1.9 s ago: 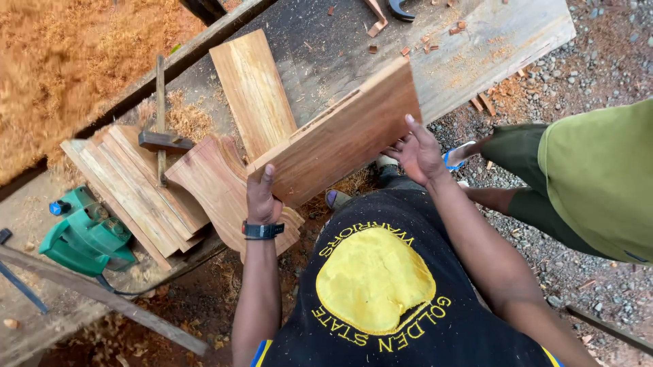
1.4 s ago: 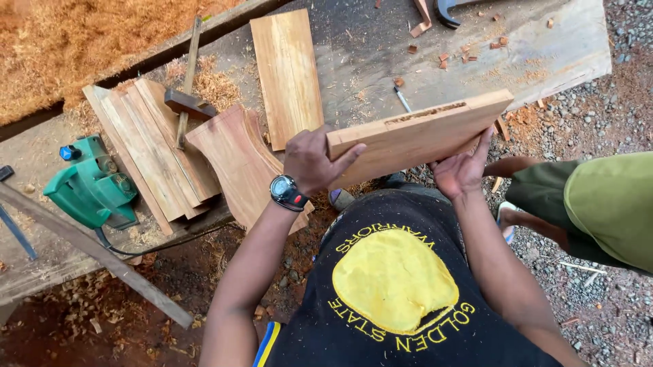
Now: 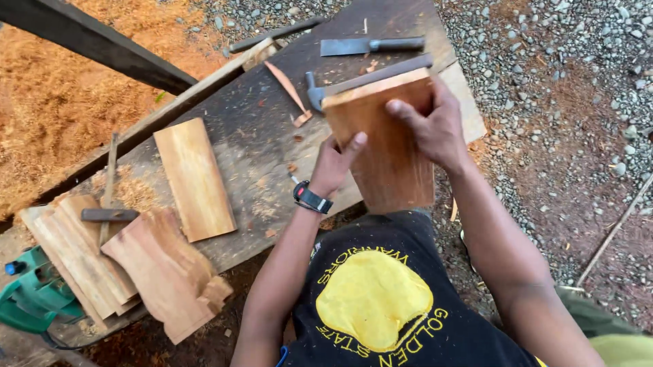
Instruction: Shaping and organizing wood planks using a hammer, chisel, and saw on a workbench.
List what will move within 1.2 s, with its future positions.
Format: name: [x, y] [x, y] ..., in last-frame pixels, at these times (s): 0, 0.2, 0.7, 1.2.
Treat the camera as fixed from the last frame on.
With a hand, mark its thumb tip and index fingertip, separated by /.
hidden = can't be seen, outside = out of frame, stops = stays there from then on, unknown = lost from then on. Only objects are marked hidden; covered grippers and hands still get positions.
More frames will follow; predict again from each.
reddish wooden plank with edge slot: [386, 141] [380, 128] [377, 125] [406, 168]
left hand: [363, 137]/[362, 137] [353, 118]/[355, 101] [304, 111]/[326, 94] [352, 174]/[354, 174]
right hand: [381, 104]/[401, 87] [396, 125]/[412, 97] [434, 170]/[448, 148] [471, 161]/[487, 150]

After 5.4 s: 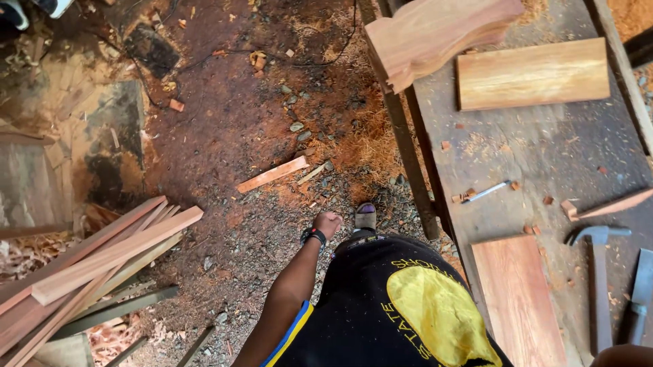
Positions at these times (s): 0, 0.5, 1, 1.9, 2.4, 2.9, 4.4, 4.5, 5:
left hand: [345, 216]/[345, 220] [329, 203]/[329, 209] [332, 219]/[333, 224] [338, 237]/[335, 239] [338, 240]/[336, 242] [338, 239]/[335, 241] [333, 241]/[335, 255] stops

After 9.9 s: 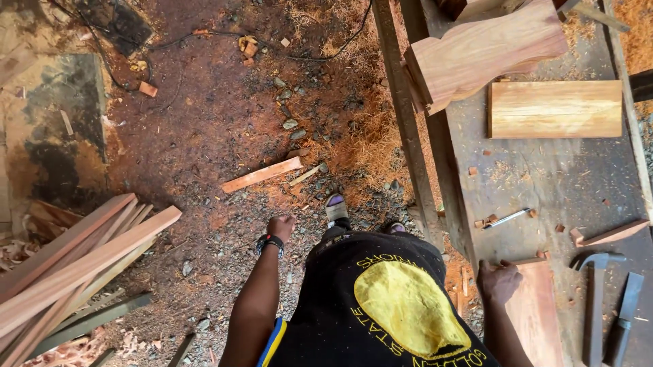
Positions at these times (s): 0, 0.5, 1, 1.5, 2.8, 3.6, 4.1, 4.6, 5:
reddish wooden plank with edge slot: [529, 316] [529, 316] [529, 316] [551, 306] [555, 206] [550, 217] stops
left hand: [298, 211]/[295, 222] [302, 210]/[302, 225] [323, 203]/[321, 216] [327, 174]/[325, 183] outside [326, 107]/[325, 122] [359, 147]/[352, 161] [442, 189]/[429, 198] [441, 196]/[430, 206]
right hand: [484, 259]/[504, 262] [496, 256]/[499, 261] [543, 323]/[567, 351] [542, 337]/outside [504, 244]/[482, 248] [473, 228]/[452, 230] [495, 247]/[484, 254] [502, 325]/[488, 327] [483, 321]/[471, 321]

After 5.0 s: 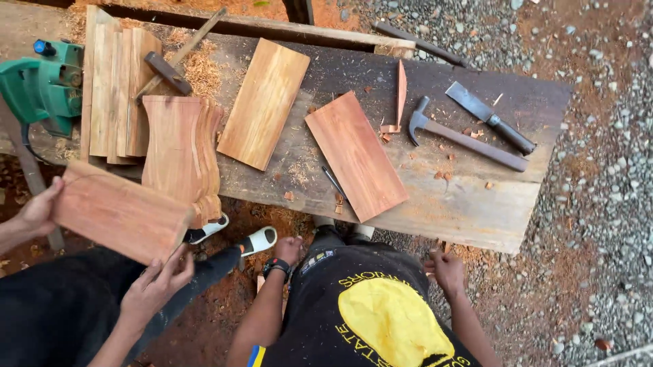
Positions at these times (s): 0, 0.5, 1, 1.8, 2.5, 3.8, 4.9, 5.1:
reddish wooden plank with scribed lines: [122, 214] [122, 214] [122, 214] [168, 165] [314, 161] [289, 206] [254, 204] [252, 208]
claw hammer: [464, 141] [464, 141] [464, 141] [464, 141] [464, 141] [461, 135] [287, 115] [267, 116]
wide chisel: [491, 118] [491, 118] [491, 118] [491, 118] [487, 113] [358, 83] stops
left hand: [302, 228]/[305, 244] [305, 236]/[315, 248] [284, 218]/[294, 224] [189, 187]/[202, 188] [327, 202]/[319, 206] [300, 237]/[297, 250] [256, 253]/[260, 251] [254, 250]/[259, 245]
right hand: [431, 249]/[430, 255] [464, 223]/[460, 233] [462, 224]/[458, 232] [463, 227]/[462, 235] [495, 153]/[510, 149] [418, 122]/[419, 110] [292, 138]/[299, 122] [273, 139]/[279, 130]

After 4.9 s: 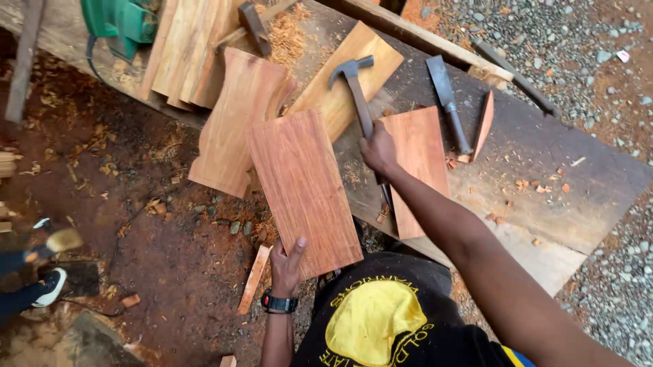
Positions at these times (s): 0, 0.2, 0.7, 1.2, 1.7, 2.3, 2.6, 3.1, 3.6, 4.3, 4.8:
reddish wooden plank with scribed lines: [304, 194] [304, 198] [341, 210] [442, 215] [526, 231] [530, 280] [538, 287] [535, 299] [549, 306] [563, 304] [568, 302]
claw hammer: [363, 114] [343, 109] [337, 111] stops
wooden frame bow saw: [514, 77] [514, 77] [507, 69] [532, 61] outside outside outside outside outside outside outside
left hand: [298, 245]/[299, 243] [303, 245]/[302, 238] [339, 245]/[328, 239] [430, 250]/[419, 245] [496, 245]/[478, 238] [505, 292]/[475, 285] [526, 282]/[506, 268] [554, 266]/[565, 245] [575, 267]/[584, 266] [571, 266]/[579, 266] [574, 267]/[586, 268]
right hand: [362, 140]/[372, 124] [342, 135]/[349, 126] [537, 98]/[543, 84] [556, 86]/[563, 91] outside outside outside outside outside outside outside

